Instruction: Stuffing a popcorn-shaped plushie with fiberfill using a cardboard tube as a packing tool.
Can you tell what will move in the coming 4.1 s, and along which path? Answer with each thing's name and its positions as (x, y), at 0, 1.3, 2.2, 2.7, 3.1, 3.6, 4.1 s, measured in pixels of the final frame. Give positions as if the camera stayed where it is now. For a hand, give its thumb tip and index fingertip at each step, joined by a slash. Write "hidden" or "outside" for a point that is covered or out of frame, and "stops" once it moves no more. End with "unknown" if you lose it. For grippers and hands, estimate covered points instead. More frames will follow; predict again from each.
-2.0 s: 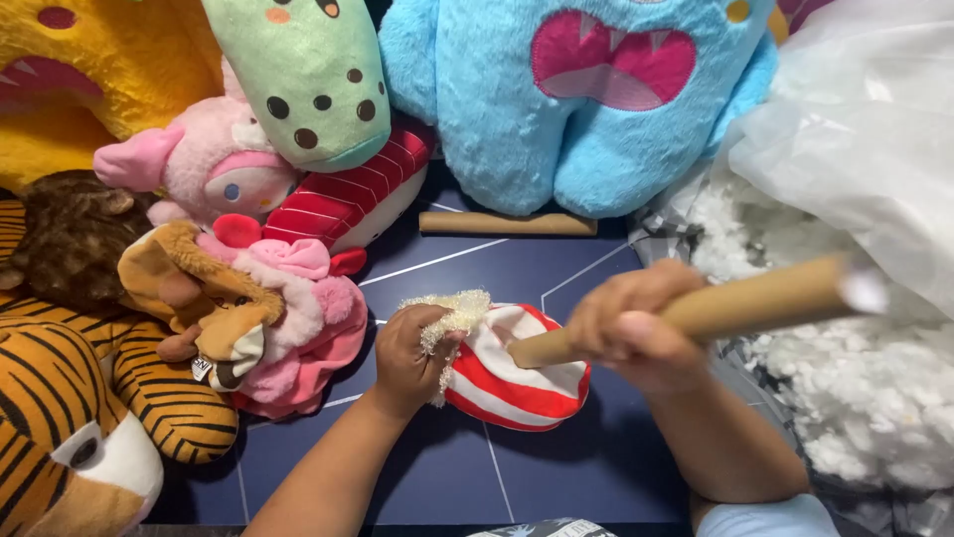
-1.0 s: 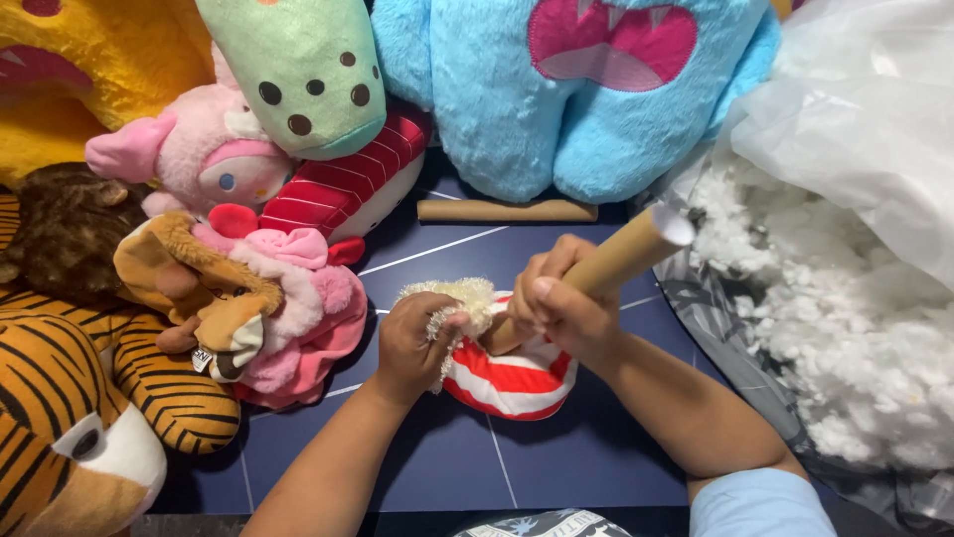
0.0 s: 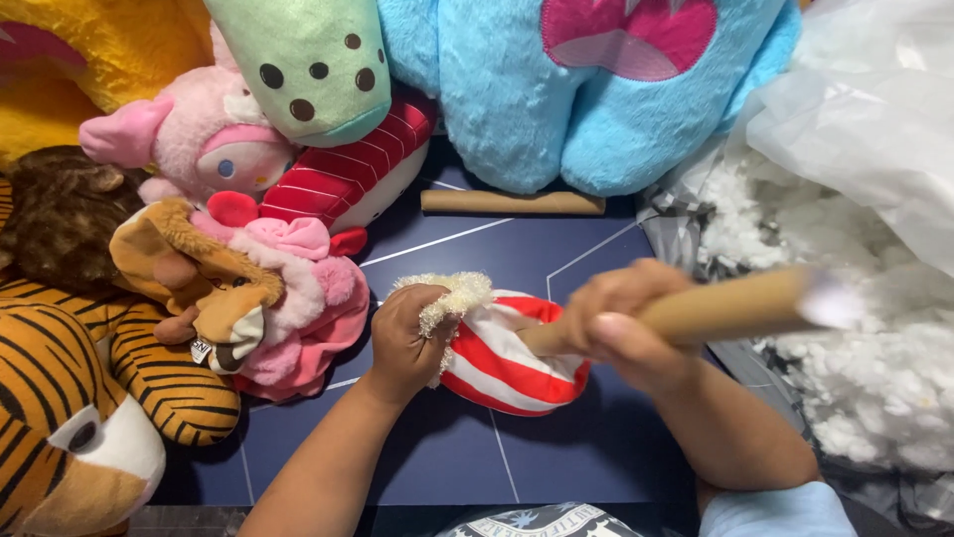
red and white striped popcorn plushie: (495, 343) (491, 349) (484, 343) (488, 341) (478, 326) (475, 317) (471, 327)
brown cardboard tube: (663, 319) (567, 295) (583, 289) (614, 274) (621, 198) (541, 267) (560, 284)
left hand: (452, 308)/(446, 300) (467, 314)/(457, 301) (465, 300)/(455, 290) (456, 297)/(446, 286) (439, 319)/(436, 292) (411, 288)/(413, 281) (441, 290)/(430, 270)
right hand: (602, 318)/(633, 337) (521, 300)/(542, 316) (533, 296)/(554, 301) (560, 279)/(582, 285) (575, 213)/(608, 181) (519, 227)/(510, 209) (471, 350)/(469, 316)

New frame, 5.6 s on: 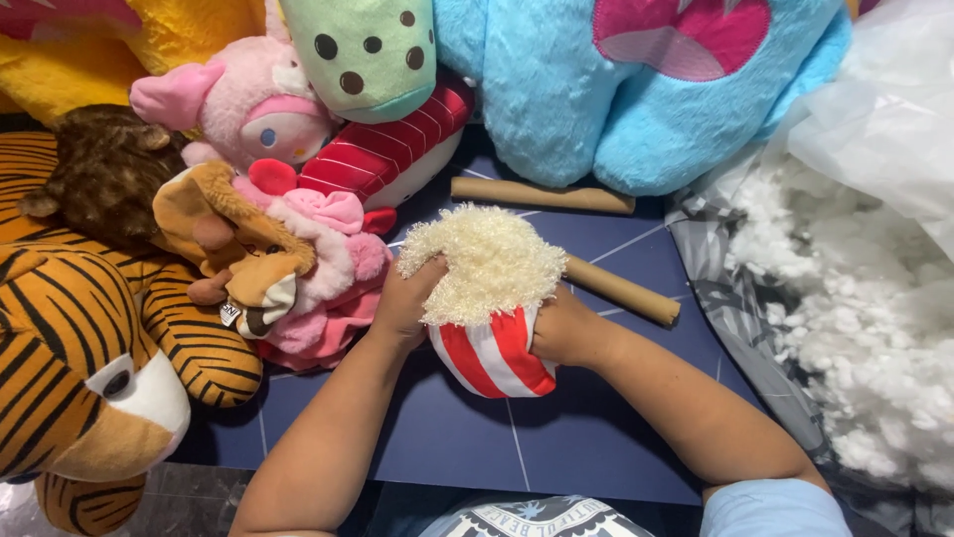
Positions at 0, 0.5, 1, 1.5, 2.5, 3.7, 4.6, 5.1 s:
red and white striped popcorn plushie: (486, 300) (483, 303) (477, 310) (479, 322) (519, 310) stops
brown cardboard tube: (587, 276) (587, 276) (587, 276) (590, 279) (642, 379) (600, 376) (567, 343) (587, 358)
left hand: (448, 254)/(450, 236) (434, 223)/(449, 222) (445, 243)/(473, 249) (451, 243)/(466, 252) (545, 316)/(539, 246) (552, 322)/(534, 257) stops
right hand: (530, 300)/(506, 283) (548, 342)/(524, 325) (501, 347)/(497, 338) (572, 290)/(565, 236) (676, 447)/(652, 359) (601, 400)/(580, 352) (554, 344)/(553, 336) (584, 375)/(564, 339)

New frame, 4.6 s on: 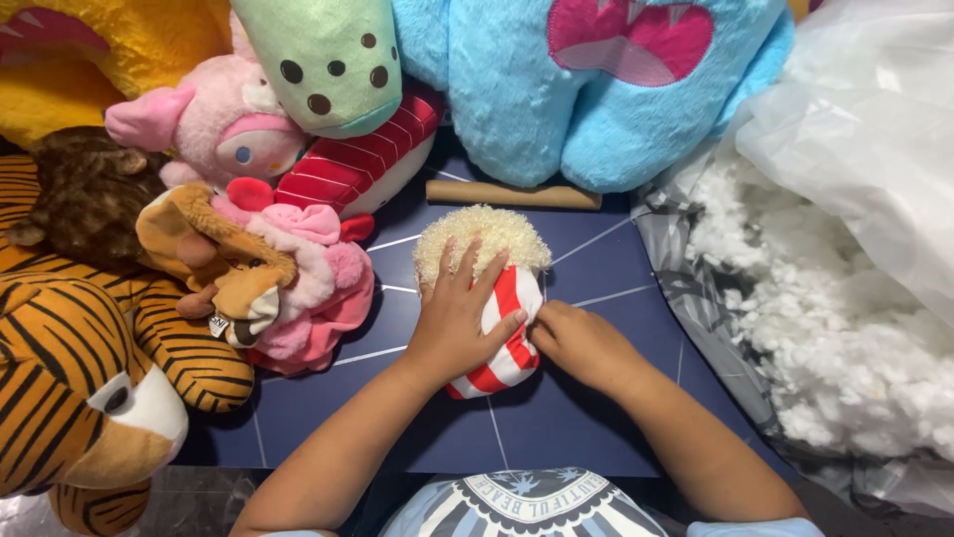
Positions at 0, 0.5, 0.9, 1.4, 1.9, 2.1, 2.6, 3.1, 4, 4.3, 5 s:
brown cardboard tube: (540, 328) (556, 342) (602, 344) (550, 341) (568, 341) (544, 314) (555, 330) (591, 349) (535, 333) (580, 349) (590, 336)
left hand: (524, 313)/(504, 254) (526, 315)/(508, 256) (516, 321)/(501, 256) (497, 297)/(492, 248) (516, 295)/(512, 237) (516, 288)/(500, 239) (526, 296)/(513, 239) (524, 295)/(508, 235) (530, 298)/(509, 238) (514, 294)/(498, 235) (511, 286)/(491, 228)
right hand: (528, 330)/(528, 322) (553, 358)/(535, 325) (601, 362)/(584, 327) (540, 353)/(528, 315) (557, 353)/(551, 309) (535, 327)/(529, 292) (537, 344)/(532, 311) (597, 372)/(577, 326) (525, 350)/(519, 323) (587, 372)/(569, 332) (588, 366)/(581, 330)

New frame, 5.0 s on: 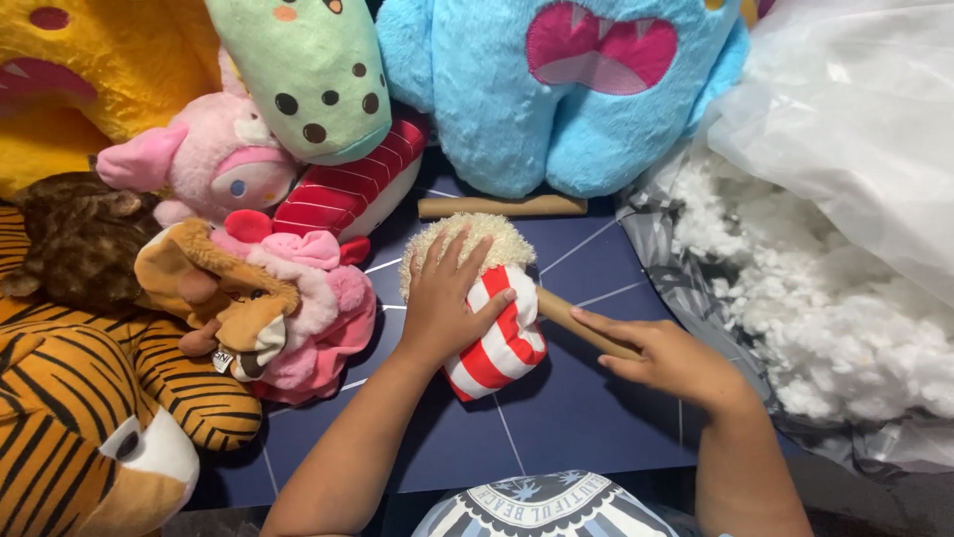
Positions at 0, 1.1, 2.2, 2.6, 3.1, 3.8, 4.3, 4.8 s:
brown cardboard tube: (599, 333) (657, 302) (624, 276) stops
small white fiberfill tuft: hidden hidden hidden (607, 280) (600, 261) hidden hidden hidden
left hand: (514, 293)/(489, 239) (491, 286)/(469, 227) (493, 291)/(471, 232) (493, 292)/(472, 232) (493, 290)/(473, 230) (508, 301)/(489, 239) (521, 301)/(498, 242) (517, 296)/(490, 240)
right hand: (596, 364)/(585, 330) (631, 339)/(618, 303) (612, 235)/(606, 229) (647, 245)/(690, 200) (587, 289)/(582, 264) (494, 320)/(494, 324) (484, 332)/(510, 350) (684, 216)/(693, 183)

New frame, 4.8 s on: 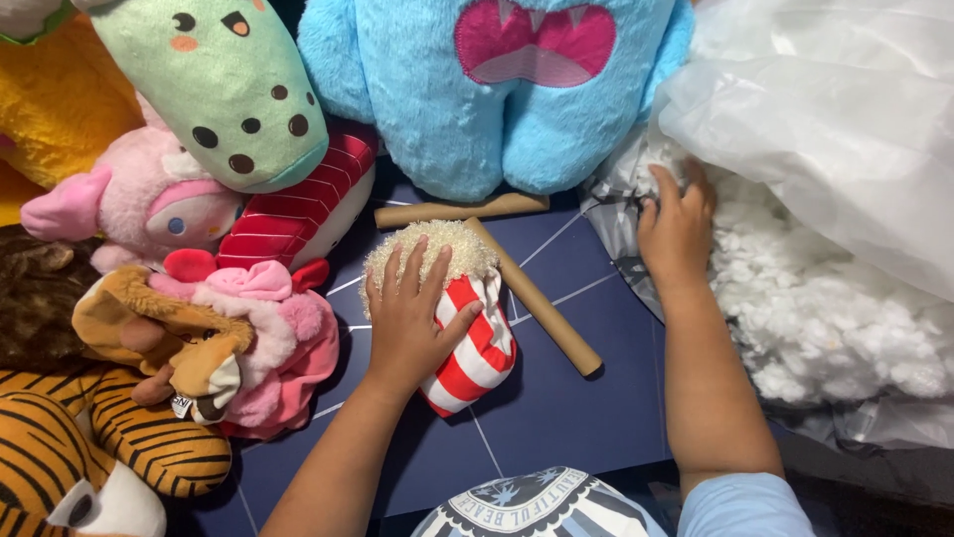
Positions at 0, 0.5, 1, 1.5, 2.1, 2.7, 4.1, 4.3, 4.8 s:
brown cardboard tube: (534, 295) (534, 295) (534, 295) (534, 295) (513, 302) (583, 250) (547, 241) (507, 267) (533, 248)
left hand: (480, 306)/(448, 251) (474, 304)/(444, 249) (474, 304)/(446, 250) (476, 304)/(449, 249) (473, 303)/(441, 249) (464, 307)/(438, 253) (459, 301)/(433, 251) (477, 311)/(450, 260) (470, 307)/(440, 255)
right hand: (648, 204)/(653, 170) (568, 253)/(550, 252) (481, 337)/(477, 345) (468, 298)/(440, 320) (527, 319)/(531, 256) (622, 286)/(632, 302) (563, 184)/(572, 208) (496, 231)/(508, 251) (539, 202)/(549, 224)

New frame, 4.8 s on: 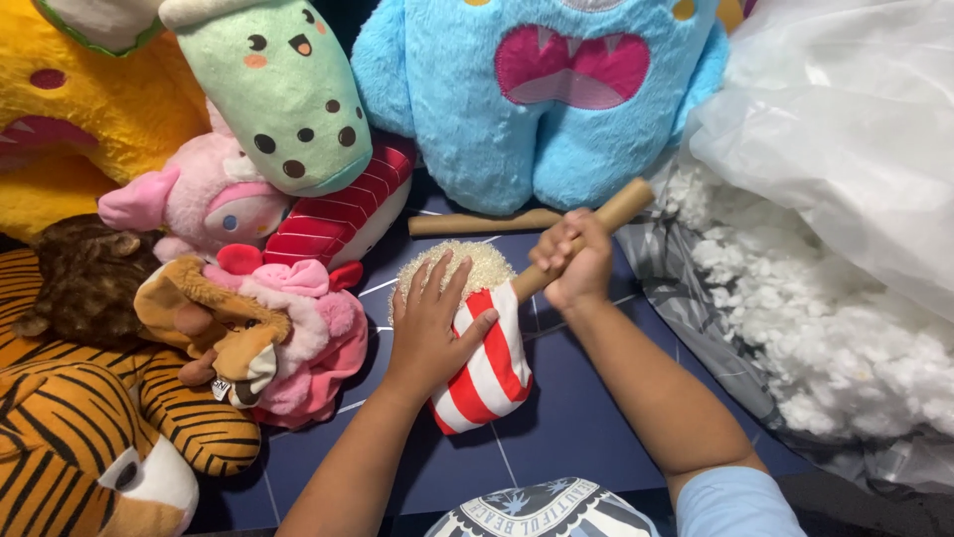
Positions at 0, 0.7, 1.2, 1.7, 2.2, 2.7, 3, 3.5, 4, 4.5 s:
brown cardboard tube: (563, 254) (549, 268) (558, 272) (558, 329) (594, 248) (533, 275) (575, 249) (545, 277) (530, 281) (516, 290)
left hand: (496, 312)/(470, 261) (494, 307)/(464, 263) (473, 299)/(448, 254) (459, 301)/(446, 254) (463, 306)/(449, 256) (490, 314)/(465, 259) (488, 308)/(459, 259) (488, 305)/(462, 260) (487, 303)/(465, 261) (485, 295)/(464, 260)
right hand: (568, 215)/(577, 236) (553, 238)/(558, 258) (544, 253)/(556, 270) (528, 326)/(545, 342) (584, 231)/(597, 247) (527, 252)/(536, 269) (584, 210)/(590, 229) (555, 240)/(562, 258) (522, 256)/(532, 272) (502, 268)/(515, 282)

